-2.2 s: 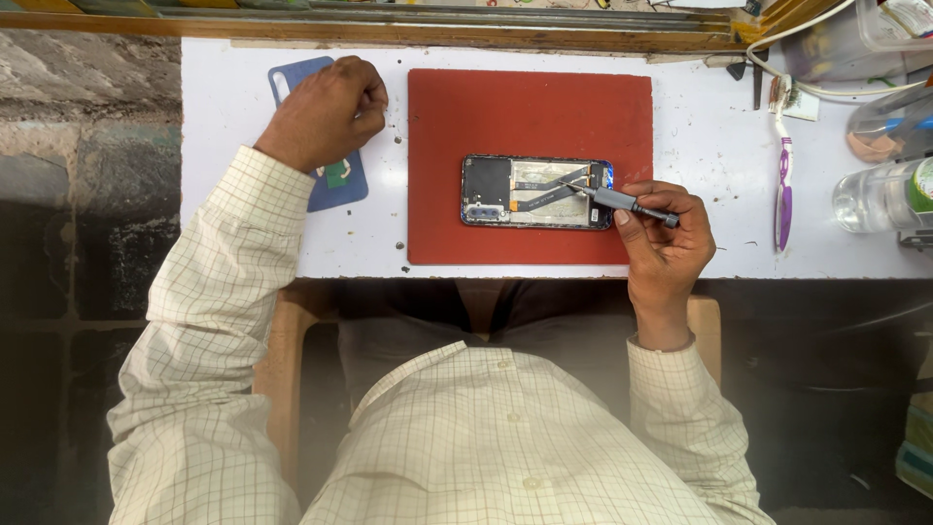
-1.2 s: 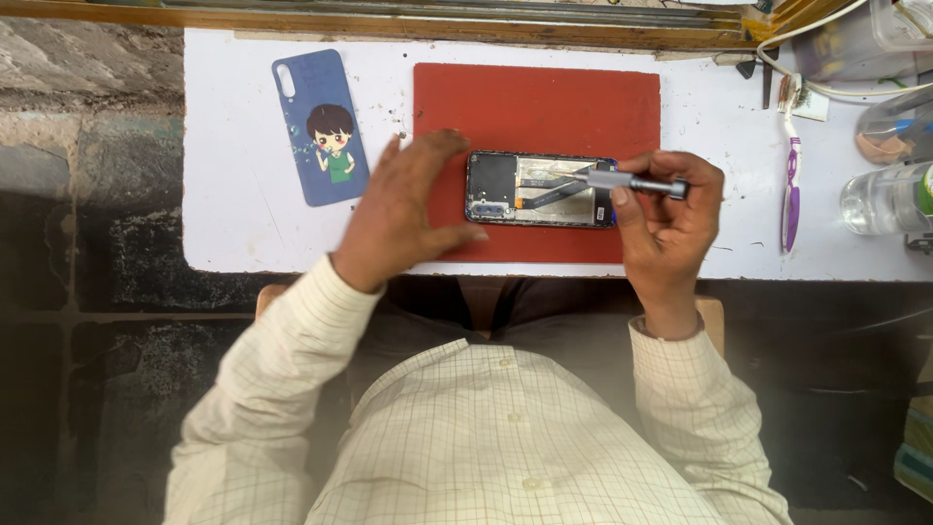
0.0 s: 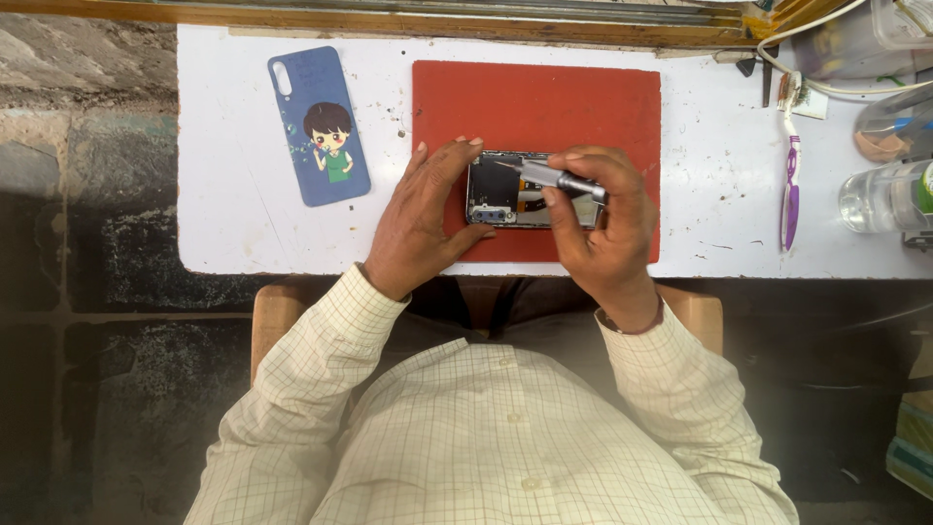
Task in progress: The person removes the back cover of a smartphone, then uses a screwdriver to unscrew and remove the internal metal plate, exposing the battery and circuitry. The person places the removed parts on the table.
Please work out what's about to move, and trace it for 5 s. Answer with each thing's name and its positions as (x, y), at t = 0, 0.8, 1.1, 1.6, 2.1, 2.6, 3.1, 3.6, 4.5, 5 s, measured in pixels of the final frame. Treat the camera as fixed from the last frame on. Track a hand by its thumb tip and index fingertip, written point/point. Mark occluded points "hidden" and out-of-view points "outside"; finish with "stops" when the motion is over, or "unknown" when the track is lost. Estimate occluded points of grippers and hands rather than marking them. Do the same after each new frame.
grey precision screwdriver: (551, 176) (536, 227) (533, 226) (519, 223) (504, 220) hidden hidden hidden (506, 216) (534, 188)
left hand: (492, 236)/(477, 146) (494, 233)/(478, 142) (490, 235)/(479, 142) (487, 236)/(477, 141) (485, 236)/(477, 141) (474, 225)/(476, 147) (482, 230)/(475, 145) (478, 231)/(472, 143) (485, 230)/(477, 146) (454, 182)/(447, 178)
right hand: (543, 191)/(571, 163) (534, 239)/(554, 208) (530, 236)/(549, 207) (518, 233)/(532, 206) (505, 229)/(504, 201) (463, 217)/(457, 205) (460, 207)/(470, 177) (466, 208)/(478, 185) (515, 226)/(507, 210) (530, 201)/(542, 175)

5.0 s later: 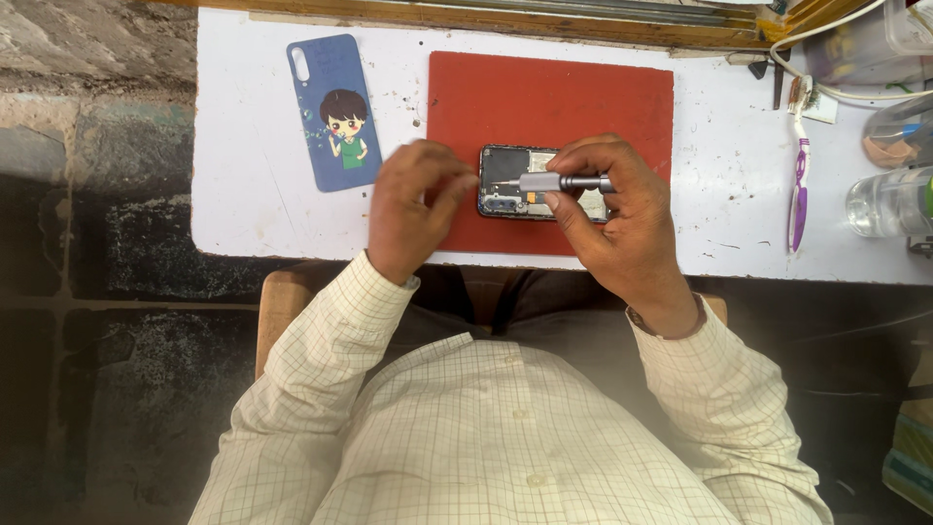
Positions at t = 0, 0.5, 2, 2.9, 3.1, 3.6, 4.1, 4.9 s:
grey precision screwdriver: (551, 182) (537, 181) (513, 170) (519, 170) (528, 184) (531, 192) (518, 192) hidden
left hand: (469, 177)/(462, 173) (398, 122)/(389, 118) (495, 221)/(471, 181) (497, 221)/(472, 174) (497, 221)/(472, 172) (486, 217)/(477, 178) (488, 219)/(476, 177) (482, 219)/(468, 193)
right hand: (546, 195)/(559, 170) (535, 191)/(542, 167) (493, 167)/(506, 145) (513, 181)/(507, 163) (531, 193)/(522, 181) (530, 204)/(535, 180) (519, 203)/(516, 180) (473, 184)/(487, 164)

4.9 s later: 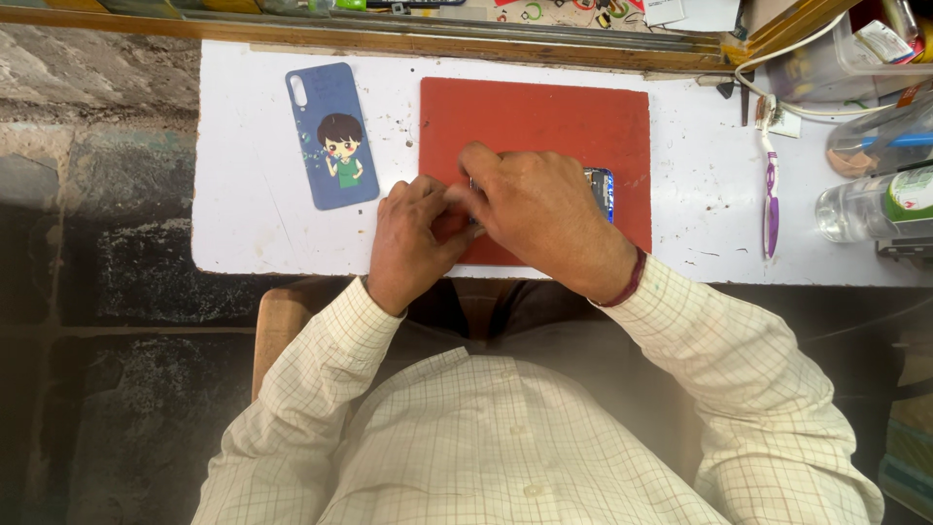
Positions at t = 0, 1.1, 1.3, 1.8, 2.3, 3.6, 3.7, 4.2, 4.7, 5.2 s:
grey precision screwdriver: hidden (495, 193) (506, 204) (526, 202) (572, 184) (521, 191) stops
left hand: (475, 232)/(462, 208) (482, 231)/(470, 193) (482, 231)/(471, 193) (475, 212)/(474, 201) (390, 120)/(386, 114) (492, 246)/(474, 167) stops
right hand: (467, 199)/(480, 180) (490, 203)/(489, 188) (510, 217)/(502, 205) (525, 216)/(531, 196) (569, 196)/(578, 176) (520, 200)/(524, 175) stops

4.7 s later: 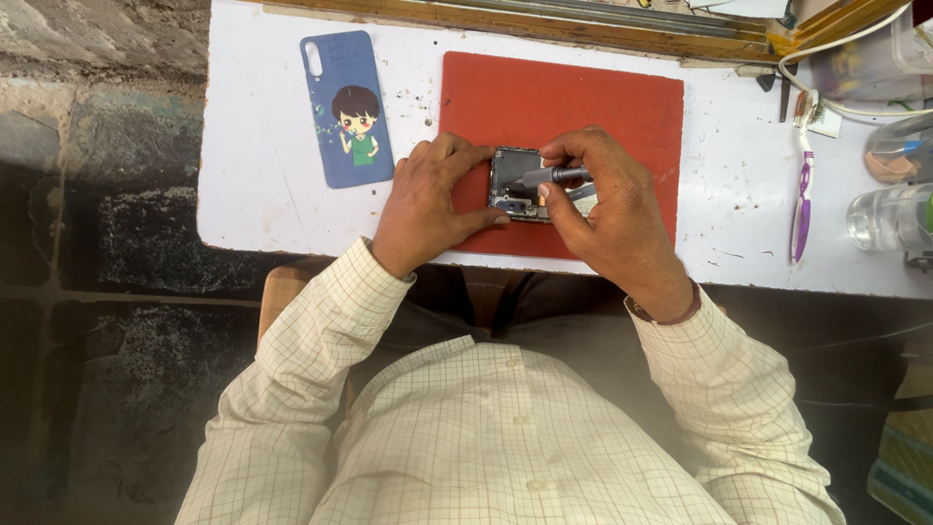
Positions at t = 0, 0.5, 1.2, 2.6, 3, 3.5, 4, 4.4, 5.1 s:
grey precision screwdriver: (544, 176) (543, 177) (551, 174) hidden (515, 140) (521, 137) (537, 150) (560, 138) (554, 135)
left hand: (506, 229)/(492, 157) (506, 230)/(492, 157) (507, 228)/(492, 155) (506, 232)/(491, 147) (506, 232)/(492, 149) (507, 233)/(490, 155) (503, 207)/(490, 145) (490, 158)/(487, 148) (410, 107)/(405, 98)
right hand: (541, 186)/(547, 160) (543, 185)/(548, 159) (548, 183)/(557, 154) (503, 135)/(513, 111) (505, 150)/(512, 107) (503, 148)/(519, 110) (545, 160)/(533, 138) (554, 154)/(564, 124) (546, 145)/(555, 119)

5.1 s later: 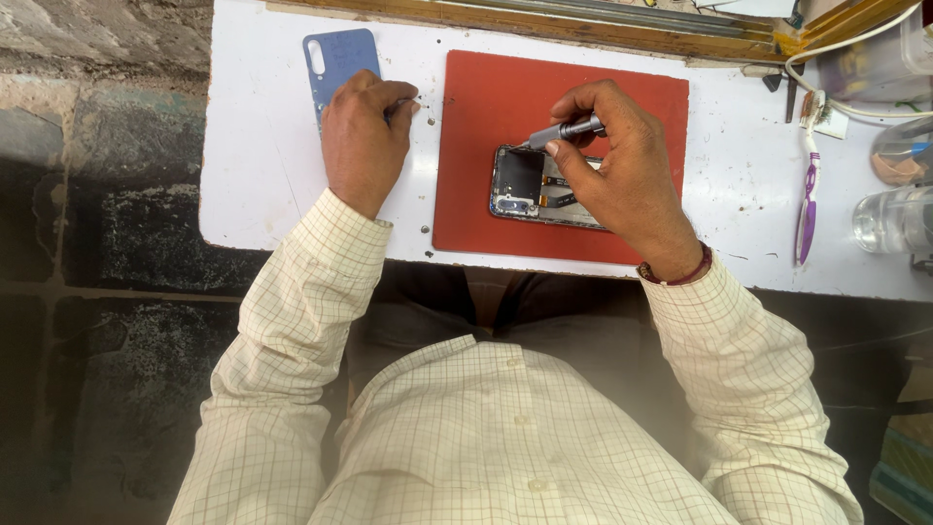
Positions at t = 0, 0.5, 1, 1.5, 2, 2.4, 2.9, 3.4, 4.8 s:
grey precision screwdriver: (557, 133) (537, 124) (519, 125) (522, 128) (536, 127) (561, 140) (587, 142) (705, 143) (768, 171)
left hand: (414, 105)/(409, 97) (469, 166)/(445, 129) (509, 222)/(485, 167) (508, 223)/(485, 167) (509, 225)/(486, 170) (500, 200)/(480, 159) (499, 149)/(493, 143) (403, 90)/(397, 85) (502, 238)/(499, 137)
right hand: (549, 143)/(558, 117) (512, 133)/(538, 111) (507, 133)/(499, 112) (505, 125)/(507, 104) (531, 136)/(525, 115) (560, 152)/(559, 129) (583, 158)/(601, 134) (700, 152)/(728, 147) (625, 311)/(632, 268)

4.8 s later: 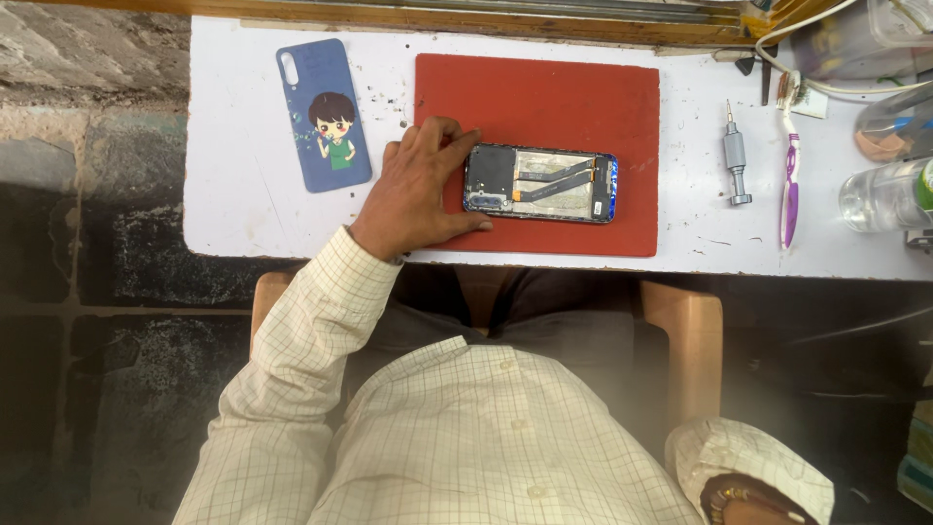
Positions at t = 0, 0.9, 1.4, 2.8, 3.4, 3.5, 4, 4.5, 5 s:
grey precision screwdriver: (735, 153) (735, 148) (715, 160) (512, 192) stops
right hand: (603, 302)/(607, 260) (731, 174)/(770, 149) (707, 189)/(725, 167) (520, 205)/(545, 166) (506, 212)/(526, 169) (506, 214)/(521, 172) (512, 213)/(526, 181) (498, 220)/(523, 179) (507, 209)/(525, 175)

